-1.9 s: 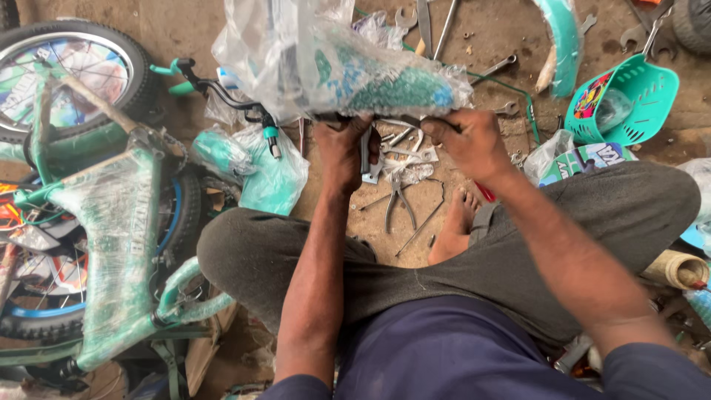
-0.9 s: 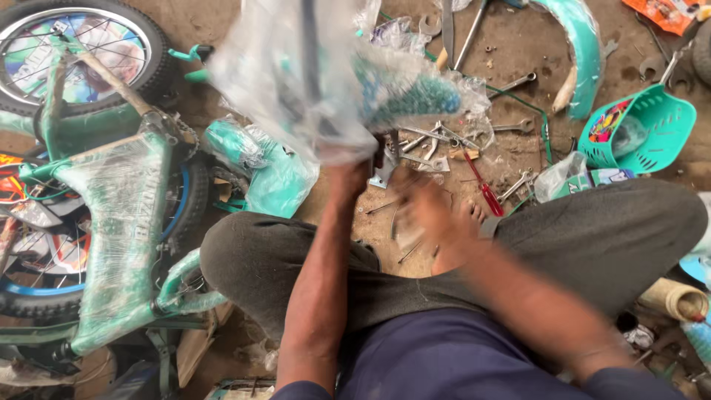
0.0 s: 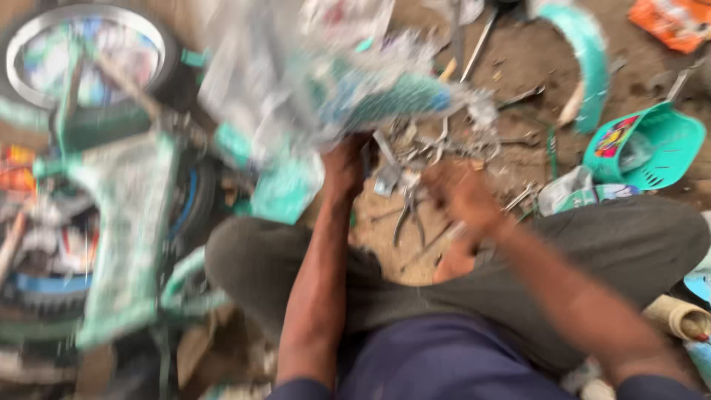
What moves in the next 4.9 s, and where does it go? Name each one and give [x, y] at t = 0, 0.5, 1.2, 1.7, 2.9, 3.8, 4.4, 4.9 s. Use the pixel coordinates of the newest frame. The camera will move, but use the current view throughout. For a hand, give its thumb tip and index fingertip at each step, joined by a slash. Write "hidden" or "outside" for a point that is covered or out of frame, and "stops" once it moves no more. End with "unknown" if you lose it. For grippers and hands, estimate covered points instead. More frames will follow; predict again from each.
plastic-wrapped teal bicycle saddle with post and backrest: [333, 83] [346, 90] [345, 88] [337, 91] [335, 120] [325, 132] [335, 128] [333, 128]
steel ring spanner: [428, 180] [365, 212] [429, 158] [391, 198] [407, 163] [380, 166] stops
left hand: [369, 128]/[370, 135] [374, 142]/[375, 147] [372, 131]/[376, 139] [363, 145]/[365, 142] [347, 147]/[339, 132] [334, 129]/[335, 115] [331, 134]/[335, 118] [325, 133]/[330, 118]
right hand: [417, 166]/[415, 177] [388, 174]/[376, 186] [446, 168]/[442, 184] [394, 202]/[387, 204] [381, 202]/[396, 133] [347, 205]/[387, 137] [362, 200]/[392, 138] [360, 190]/[383, 129]

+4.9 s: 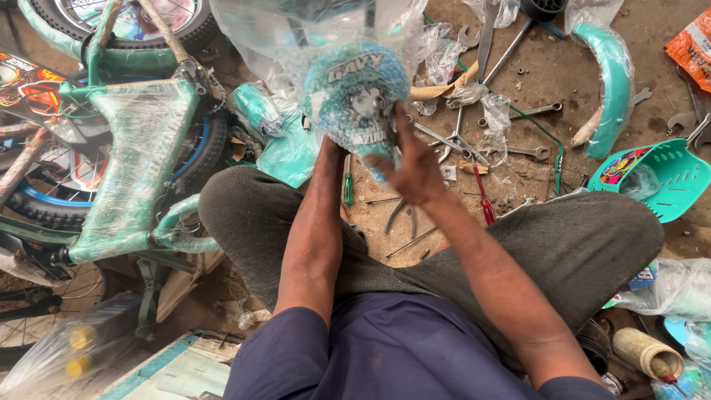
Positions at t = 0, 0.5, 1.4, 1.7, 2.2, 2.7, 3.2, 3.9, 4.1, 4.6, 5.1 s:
plastic-wrapped teal bicycle saddle with post and backrest: [355, 94] [353, 95] [363, 59] [400, 13] [375, 44] [348, 48] [345, 41] [363, 48] [364, 49] [364, 51] [382, 56]
steel ring spanner: [394, 139] [433, 124] [460, 123] [497, 76] [460, 167] [434, 123] [459, 109] [458, 92] [454, 99] [419, 162] [451, 134]
left hand: [347, 102]/[355, 89] [350, 102]/[360, 94] [358, 105]/[363, 89] [394, 84]/[391, 77] [385, 107]/[381, 97] [365, 99]/[365, 99] [373, 91]/[371, 98] [385, 94]/[383, 102] [389, 99]/[384, 108] [386, 92]/[383, 105] [389, 102]/[392, 108]
right hand: [366, 154]/[402, 100] [420, 126]/[420, 128] [419, 126]/[445, 88] [474, 103]/[486, 70] [451, 169]/[451, 161] [439, 123]/[436, 119] [433, 110]/[445, 119] [441, 98]/[451, 95] [452, 107]/[463, 104] [418, 145]/[408, 156] [446, 122]/[445, 127]

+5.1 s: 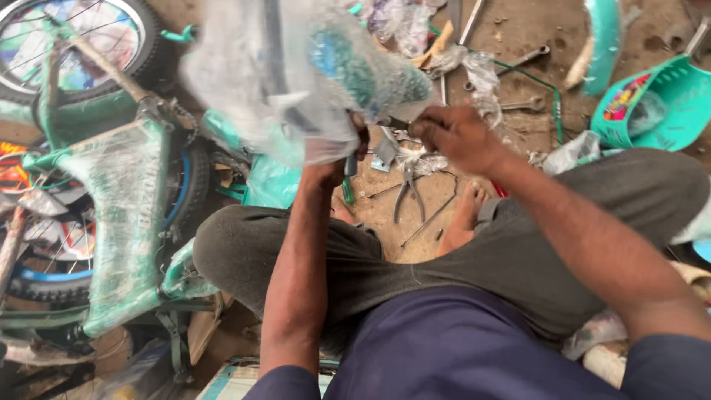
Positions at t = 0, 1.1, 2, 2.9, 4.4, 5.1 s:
plastic-wrapped teal bicycle saddle with post and backrest: [324, 69] [323, 83] [331, 62] [257, 67] [325, 70] [324, 74]
steel ring spanner: [420, 130] [369, 198] [410, 143] hidden [427, 90] [430, 95]
left hand: [346, 115]/[351, 119] [355, 113]/[354, 121] [361, 111]/[361, 116] [294, 76]/[309, 68] [353, 110]/[358, 116] [346, 99]/[356, 110]
right hand: [411, 119]/[411, 123] [379, 149]/[371, 161] [415, 139]/[411, 146] [431, 159]/[423, 172] [426, 97]/[437, 98] [429, 99]/[439, 101]

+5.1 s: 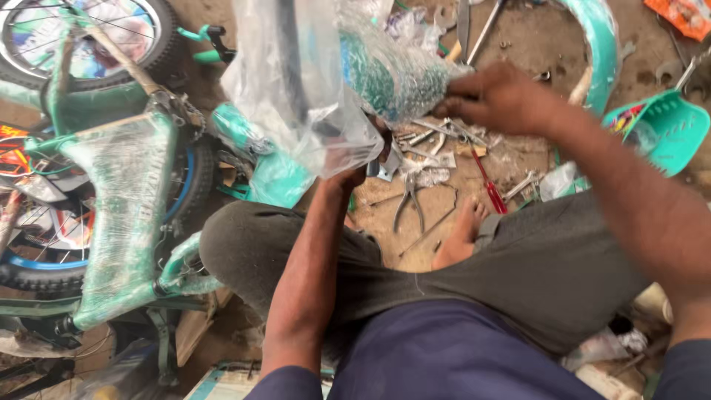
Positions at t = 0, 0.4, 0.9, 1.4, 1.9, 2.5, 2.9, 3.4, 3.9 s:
plastic-wrapped teal bicycle saddle with post and backrest: [347, 76] [326, 69] [337, 65] [339, 70] [321, 66] [336, 71] [332, 66] [343, 71] [332, 51]
steel ring spanner: [447, 104] [382, 182] [427, 131] [428, 120] [430, 97] [435, 126] [399, 185] [448, 116] [424, 178]
left hand: [365, 102]/[373, 113] [351, 97]/[364, 110] [362, 94]/[374, 101] [371, 106]/[374, 108] [357, 109]/[367, 112] [372, 105]/[374, 116] [363, 106]/[363, 112] [374, 115]/[372, 116] [360, 99]/[360, 109]
right hand: [446, 108]/[454, 111] [399, 166]/[384, 176] [396, 119]/[394, 129] [434, 122]/[441, 123] [430, 95]/[441, 104] [428, 107]/[423, 122] [411, 179]/[395, 210] [433, 120]/[436, 131] [420, 158]/[414, 186]

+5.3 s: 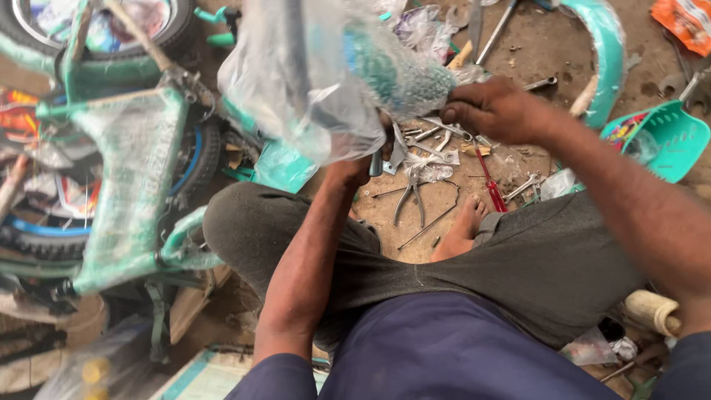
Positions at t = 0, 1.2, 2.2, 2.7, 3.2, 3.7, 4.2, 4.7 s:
plastic-wrapped teal bicycle saddle with post and backrest: [347, 69] [355, 66] [353, 68] [354, 68] [367, 69] [345, 60] [362, 54] [363, 58]
steel ring spanner: [453, 113] [377, 192] [466, 112] [411, 197] [461, 117] [400, 180] [446, 139] [452, 136]
left hand: [379, 110]/[380, 116] [382, 104]/[384, 112] [379, 108]/[389, 118] [383, 111]/[387, 115] [392, 116]/[395, 120] [380, 116]/[374, 122] [380, 101]/[379, 105] [382, 105]/[384, 110]
right hand: [444, 114]/[453, 123] [392, 165]/[381, 184] [464, 117]/[471, 127] [416, 172]/[402, 194] [458, 117]/[469, 130] [398, 136]/[384, 158] [451, 139]/[449, 174] [442, 129]/[437, 152]

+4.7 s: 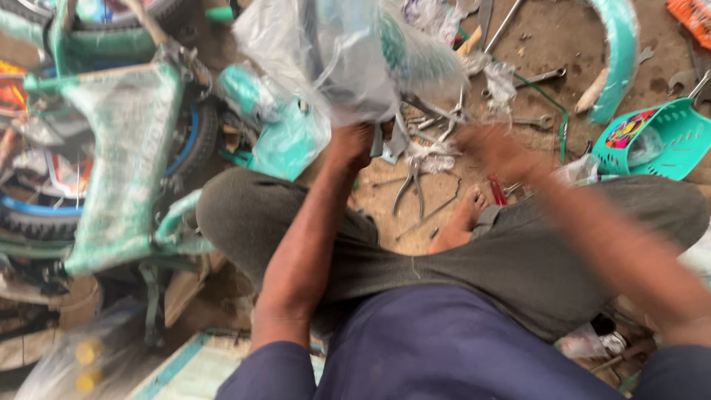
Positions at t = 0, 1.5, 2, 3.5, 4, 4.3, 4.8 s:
plastic-wrapped teal bicycle saddle with post and backrest: [367, 53] [374, 66] [389, 56] [358, 65] [367, 47] [382, 84] [364, 71]
steel ring spanner: [455, 133] [460, 138] [468, 131] [415, 171] [429, 156] [488, 150] [472, 149]
left hand: [385, 101]/[387, 107] [388, 101]/[395, 112] [399, 101]/[400, 114] [387, 108]/[395, 118] [393, 101]/[392, 109] [403, 132]/[403, 146] [400, 123]/[400, 134]
right hand: [445, 127]/[439, 150] [467, 143]/[459, 160] [479, 139]/[472, 158] [410, 175]/[399, 184] [436, 171]/[423, 189] [491, 157]/[496, 176] [482, 153]/[478, 171]

